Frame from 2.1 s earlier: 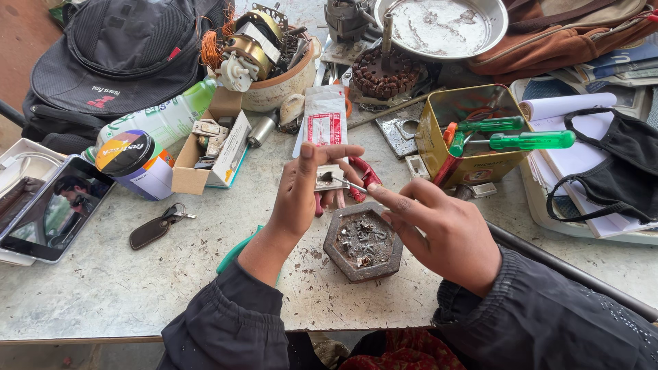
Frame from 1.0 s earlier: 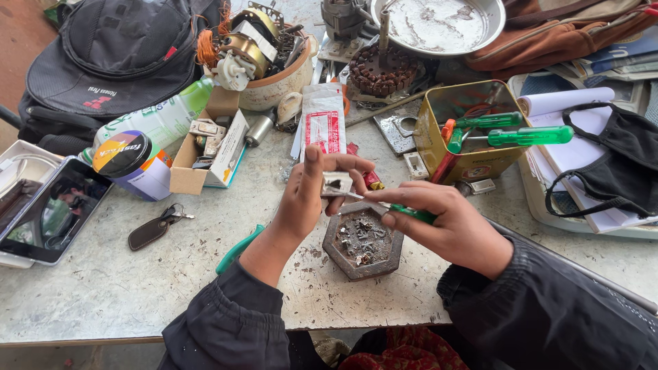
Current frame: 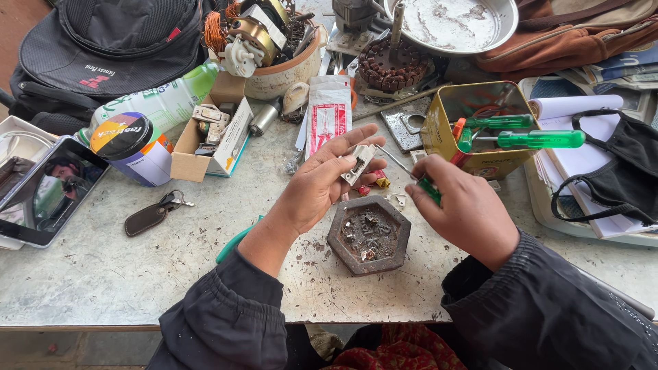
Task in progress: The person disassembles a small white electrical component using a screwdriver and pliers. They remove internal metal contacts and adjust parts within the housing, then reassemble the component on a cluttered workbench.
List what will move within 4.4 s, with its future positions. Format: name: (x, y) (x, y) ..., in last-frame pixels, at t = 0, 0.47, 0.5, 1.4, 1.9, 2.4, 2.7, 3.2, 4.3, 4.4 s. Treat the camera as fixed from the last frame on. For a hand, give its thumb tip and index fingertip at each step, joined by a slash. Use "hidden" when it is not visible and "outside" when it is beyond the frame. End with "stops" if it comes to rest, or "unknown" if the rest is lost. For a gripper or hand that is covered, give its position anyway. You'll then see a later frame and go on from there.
small white electrical switch: (358, 164) (354, 167) (355, 166) (382, 191) outside outside outside (450, 226) (331, 152) (326, 152)
small green-handled screwdriver: (422, 181) (418, 193) (417, 195) (415, 198) (414, 199) (414, 199) (414, 199) (414, 199) (412, 198) (423, 181)
left hand: (347, 158)/(372, 130) (340, 162)/(373, 128) (340, 163)/(373, 128) (364, 192)/(387, 143) (334, 135)/(359, 118) (291, 132)/(310, 121) (302, 134)/(321, 121) (375, 194)/(387, 161) (324, 134)/(359, 126) (312, 127)/(357, 126)
right hand: (409, 188)/(419, 174) (404, 203)/(412, 186) (404, 204)/(412, 188) (391, 209)/(390, 169) outside outside outside (461, 247)/(463, 207) (421, 209)/(415, 189) (428, 197)/(421, 171)

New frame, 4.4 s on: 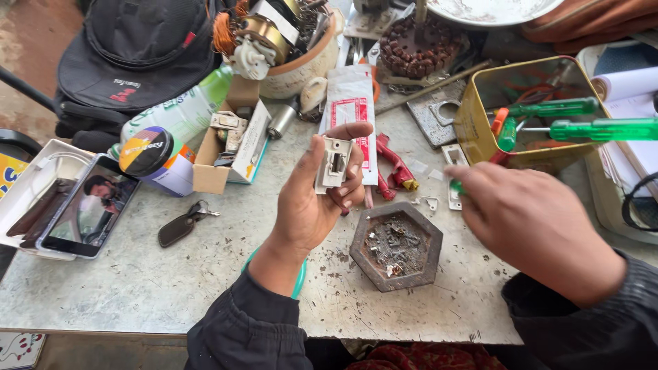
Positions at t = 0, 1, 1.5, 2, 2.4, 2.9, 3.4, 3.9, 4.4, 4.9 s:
small white electrical switch: (333, 163) (373, 185) (372, 190) (338, 155) (366, 173) (369, 187) (310, 141) (296, 147) (278, 154) (322, 160)
small green-handled screwdriver: (453, 184) (444, 209) (449, 214) (462, 210) (455, 210) (437, 208) (445, 205) (381, 279) stops
teal-handled long-nose pliers: (299, 275) (299, 275) (299, 275) (299, 275) (299, 275) (299, 275) (299, 275) (302, 231) (238, 223) (345, 209)
left hand: (313, 137)/(369, 129) (377, 162)/(403, 171) (374, 164)/(398, 187) (329, 127)/(366, 141) (357, 147)/(395, 156) (365, 149)/(406, 181) (325, 135)/(330, 135) (321, 206)/(310, 192) (315, 159)/(303, 154) (365, 161)/(372, 160)
right hand: (459, 203)/(450, 172) (442, 235)/(409, 196) (428, 232)/(408, 199) (439, 223)/(426, 187) (437, 223)/(426, 193) (444, 213)/(425, 197) (454, 195)/(454, 174) (441, 195)/(439, 169) (424, 206)/(413, 170) (447, 204)/(414, 184)

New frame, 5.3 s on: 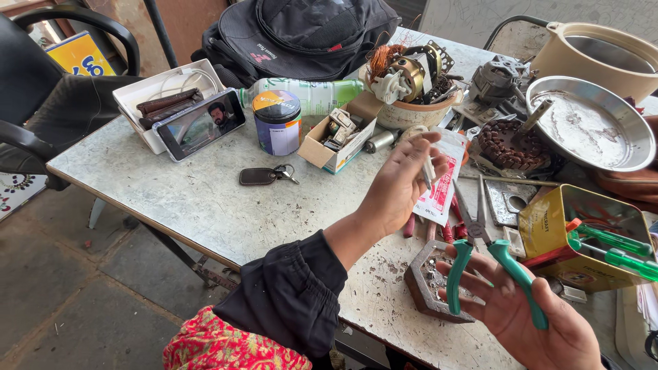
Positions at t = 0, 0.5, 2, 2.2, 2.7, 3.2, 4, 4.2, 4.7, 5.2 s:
small white electrical switch: (427, 170) (448, 155) (456, 180) (455, 184) (466, 207) (467, 213) (436, 246) (444, 207) (461, 200) (480, 208)
teal-handled long-nose pliers: (479, 238) (488, 238) (475, 243) (474, 249) (488, 271) (487, 280) (496, 309) (497, 284) (492, 280) (488, 275)
left hand: (421, 144)/(438, 138) (437, 164)/(437, 140) (459, 186)/(473, 161) (458, 193)/(471, 173) (479, 222)/(490, 184) (477, 216)/(503, 209) (457, 229)/(474, 264) (453, 175)/(488, 200) (458, 180)/(484, 183) (480, 223)/(487, 198)
right hand: (544, 277)/(481, 257) (547, 282)/(492, 268) (509, 289)/(486, 258) (506, 293)/(480, 269) (511, 291)/(478, 268) (512, 291)/(473, 294) (517, 307)/(470, 314) (517, 310)/(483, 286) (505, 301)/(478, 278) (492, 305)/(482, 268)

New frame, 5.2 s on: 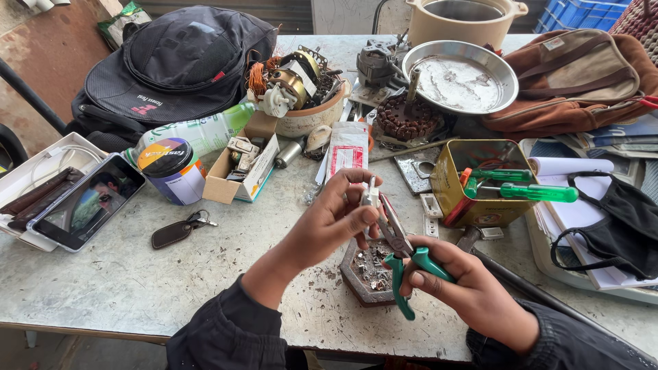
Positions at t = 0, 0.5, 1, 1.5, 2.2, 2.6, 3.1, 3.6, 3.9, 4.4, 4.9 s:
small white electrical switch: (370, 195) (374, 203) (370, 216) (371, 219) (367, 216) (367, 223) (358, 214) (359, 219) (356, 212) (369, 225) (377, 230)
teal-handled long-nose pliers: (403, 252) (410, 259) (409, 263) (412, 267) (407, 277) (407, 273) (408, 278) (423, 262) (415, 260) (411, 273) (412, 276)
left hand: (369, 212)/(377, 182) (383, 223)/(383, 179) (396, 235)/(375, 177) (386, 222)/(390, 190) (373, 217)/(398, 214) (359, 195)/(391, 205) (342, 184)/(380, 189) (348, 184)/(382, 197) (344, 182)/(376, 188) (361, 198)/(397, 201) (410, 245)/(388, 203)
right hand: (418, 276)/(405, 243) (426, 284)/(412, 242) (423, 298)/(406, 245) (427, 275)/(400, 282) (421, 277)/(391, 290) (423, 280)/(383, 267) (425, 286)/(383, 274) (431, 281)/(403, 261) (428, 269)/(400, 263) (420, 286)/(391, 267) (419, 296)/(398, 257)

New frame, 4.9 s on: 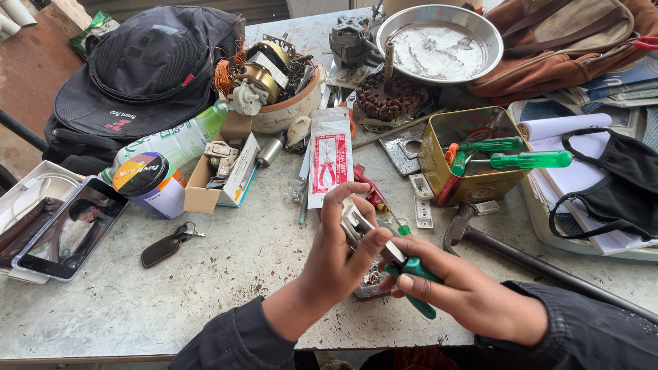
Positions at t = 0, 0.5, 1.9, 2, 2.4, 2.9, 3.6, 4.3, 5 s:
small white electrical switch: (352, 221) (355, 227) (354, 212) (362, 204) (357, 208) (347, 203) (346, 205) (332, 179) (337, 182)
teal-handled long-nose pliers: (399, 261) (409, 264) (403, 254) (404, 251) (394, 267) (388, 270) (390, 264) (434, 221) (414, 198)
left hand: (386, 234)/(361, 192) (388, 252)/(373, 195) (354, 239)/(364, 178) (372, 240)/(361, 165) (371, 221)/(360, 175) (340, 207)/(366, 191) (329, 183)/(377, 195) (307, 175)/(345, 158) (338, 187)/(343, 156)
right hand: (405, 282)/(384, 243) (414, 283)/(402, 264) (421, 257)/(401, 259) (425, 253)/(403, 251) (413, 272)/(392, 268) (403, 278)/(382, 276) (405, 269)/(384, 270) (444, 214)/(424, 212) (408, 204)/(406, 168)

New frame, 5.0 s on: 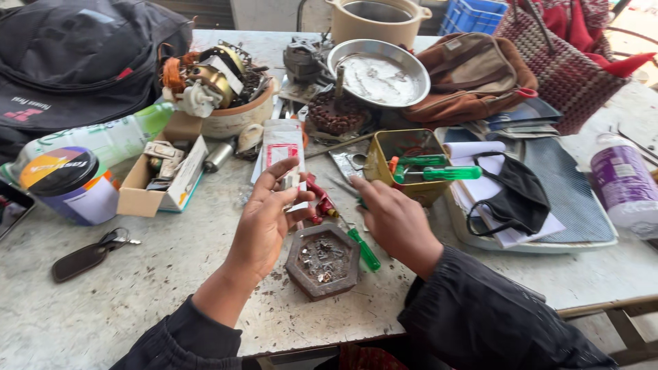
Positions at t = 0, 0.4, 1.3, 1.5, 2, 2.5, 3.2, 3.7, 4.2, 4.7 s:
small white electrical switch: (289, 187) (289, 194) hidden hidden (300, 203) (312, 201) (304, 210) (302, 209) (315, 209) (318, 211)
teal-handled long-nose pliers: (362, 202) (350, 214) stops
orange-handled scissors: hidden hidden (322, 203) (301, 189) (333, 207) (347, 200) (337, 212) (340, 215) (344, 210) (349, 222)
left hand: (290, 191)/(295, 162) (292, 193)/(294, 175) (318, 195)/(332, 196) (302, 190)/(310, 181) (309, 195)/(313, 176) (285, 178)/(325, 167) (318, 224)/(320, 174) (313, 224)/(321, 180) (327, 224)/(328, 179) (321, 233)/(336, 188)
right hand: (354, 210)/(352, 177) (397, 161)/(384, 146) (359, 209)/(343, 201) (359, 203)/(345, 182) (343, 224)/(333, 185) (349, 234)/(341, 179) (339, 241)/(344, 196) (347, 237)/(347, 205) (340, 230)/(348, 195) (355, 242)/(355, 221)

